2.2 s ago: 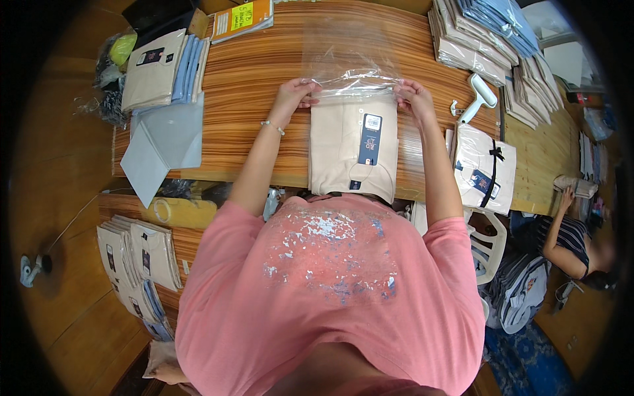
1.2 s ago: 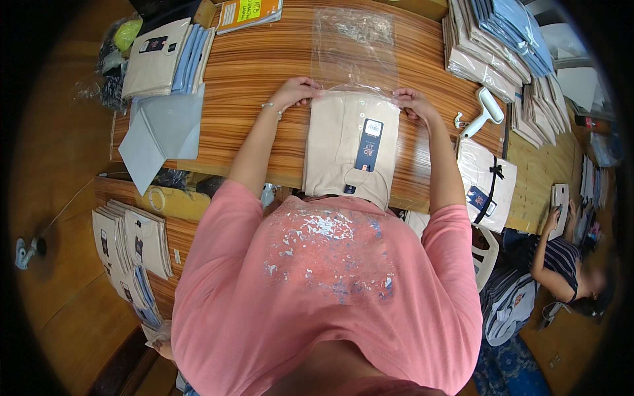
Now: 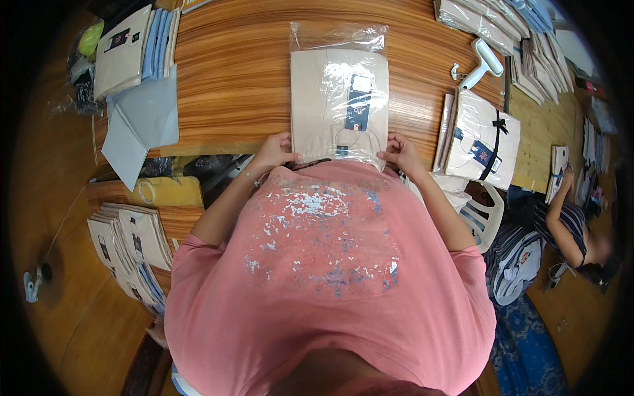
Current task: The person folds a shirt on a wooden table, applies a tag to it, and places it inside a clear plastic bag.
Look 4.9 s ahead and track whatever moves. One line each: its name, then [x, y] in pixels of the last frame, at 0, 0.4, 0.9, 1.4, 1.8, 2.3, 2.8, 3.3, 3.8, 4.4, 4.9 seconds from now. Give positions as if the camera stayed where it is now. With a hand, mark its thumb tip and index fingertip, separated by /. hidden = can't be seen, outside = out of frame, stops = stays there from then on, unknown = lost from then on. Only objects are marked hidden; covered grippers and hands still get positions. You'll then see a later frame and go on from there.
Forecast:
folded beige shirt with tag: [339, 107] [340, 106] [338, 107] [338, 44] [332, 54] [361, 39] [360, 39] [356, 31] [355, 30] [351, 37] [358, 39]
clear plastic bag: [339, 94] [341, 101] [338, 107] [339, 50] [331, 58] [360, 43] [358, 46] [355, 35] [354, 35] [349, 47] [355, 49]
left hand: [300, 156]/[301, 140] [299, 158]/[299, 155] [300, 159]/[302, 153] [309, 108]/[322, 96] [336, 90]/[342, 62] [346, 82]/[355, 82] [344, 108]/[347, 102] [347, 105]/[350, 94] [340, 93]/[345, 74] [315, 115]/[324, 106] [365, 79]/[380, 75]
right hand: [380, 153]/[382, 140] [379, 164]/[380, 154] [373, 164]/[376, 160] [373, 95]/[375, 87] [353, 102]/[350, 84] [388, 74]/[387, 65] [364, 91]/[358, 80] [361, 73]/[354, 57] [356, 69]/[346, 47] [344, 99]/[338, 84] [316, 96]/[319, 89]

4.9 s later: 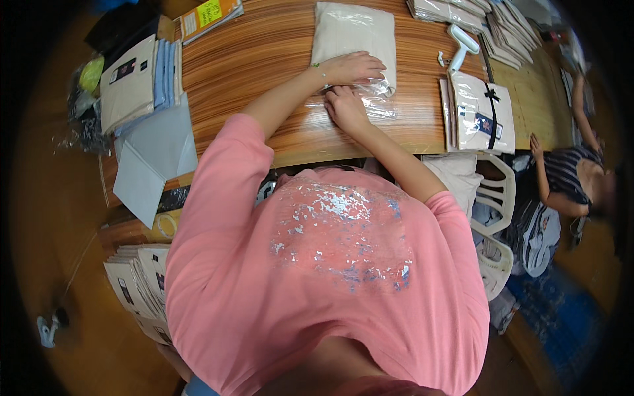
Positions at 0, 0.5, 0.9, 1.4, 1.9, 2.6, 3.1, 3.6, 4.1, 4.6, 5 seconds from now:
clear plastic bag: [355, 56] [353, 63] [353, 64] [351, 66] [352, 67] [349, 71] [348, 68] [348, 54] stops
left hand: [369, 82]/[381, 75] [364, 98]/[378, 83] [364, 99]/[378, 82] [364, 98]/[376, 80] [364, 99]/[375, 80] [314, 104]/[323, 96] [311, 111]/[315, 100] [314, 95]/[313, 93] [307, 64]/[305, 68] stops
right hand: [329, 105]/[329, 98] [326, 148]/[323, 142] [380, 122]/[377, 116] [388, 154]/[386, 146] [390, 135]/[391, 139] [399, 105]/[394, 97] [397, 108]/[393, 102] [395, 86]/[394, 90] [393, 64]/[390, 67] stops

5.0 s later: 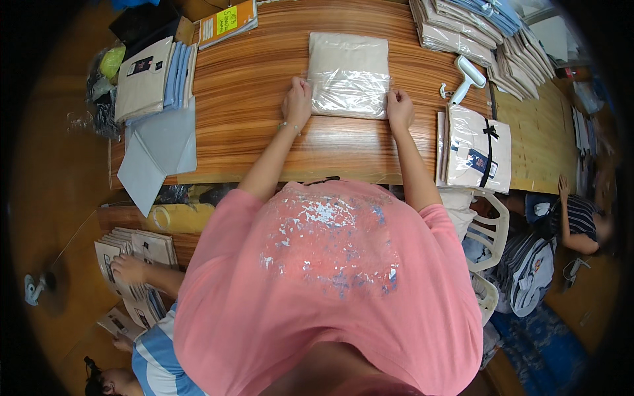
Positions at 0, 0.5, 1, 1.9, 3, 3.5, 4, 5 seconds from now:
left hand: [307, 82]/[303, 86] [309, 85]/[306, 84] [311, 79]/[315, 67] [317, 77]/[318, 63] [318, 63]/[318, 65] [321, 67]/[315, 68] [320, 80]/[315, 69] [336, 90]/[328, 70]
right hand: [391, 92]/[391, 96] [393, 90]/[393, 96] [394, 90]/[394, 95] [395, 84]/[394, 90] [394, 75]/[392, 81] [389, 78]/[394, 83] [388, 83]/[391, 80] [358, 97]/[387, 82]

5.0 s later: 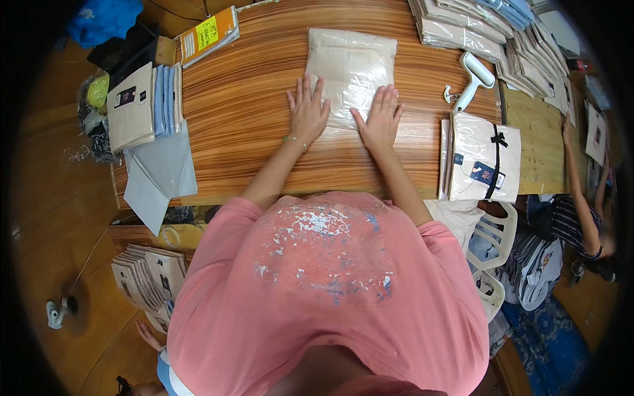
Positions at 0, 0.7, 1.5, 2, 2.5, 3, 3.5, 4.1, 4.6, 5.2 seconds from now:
folded beige shirt with tag: [351, 79] [350, 79] [356, 78] [346, 127] stops
clear plastic bag: [351, 79] [350, 79] [356, 78] [346, 127] stops
left hand: [330, 100]/[320, 78] [318, 94]/[308, 72] [293, 48]/[288, 33] [344, 114]/[343, 93] [345, 117]/[345, 96] [347, 116]/[345, 95] [348, 108]/[346, 89] [340, 108]/[335, 86] [338, 99]/[333, 80] [329, 104]/[322, 82]
right hand: [354, 107]/[385, 87] [386, 105]/[401, 85] [421, 61]/[430, 49] [343, 116]/[349, 93] [344, 116]/[350, 94] unknown

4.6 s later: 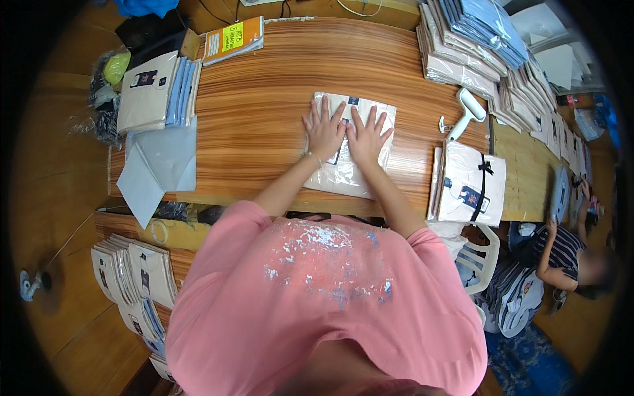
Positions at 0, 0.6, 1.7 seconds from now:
left hand: [344, 123]/[343, 104] [335, 126]/[332, 105] [143, 125]/[165, 124]
right hand: [350, 125]/[355, 108] [369, 123]/[383, 105] [379, 125]/[355, 125]

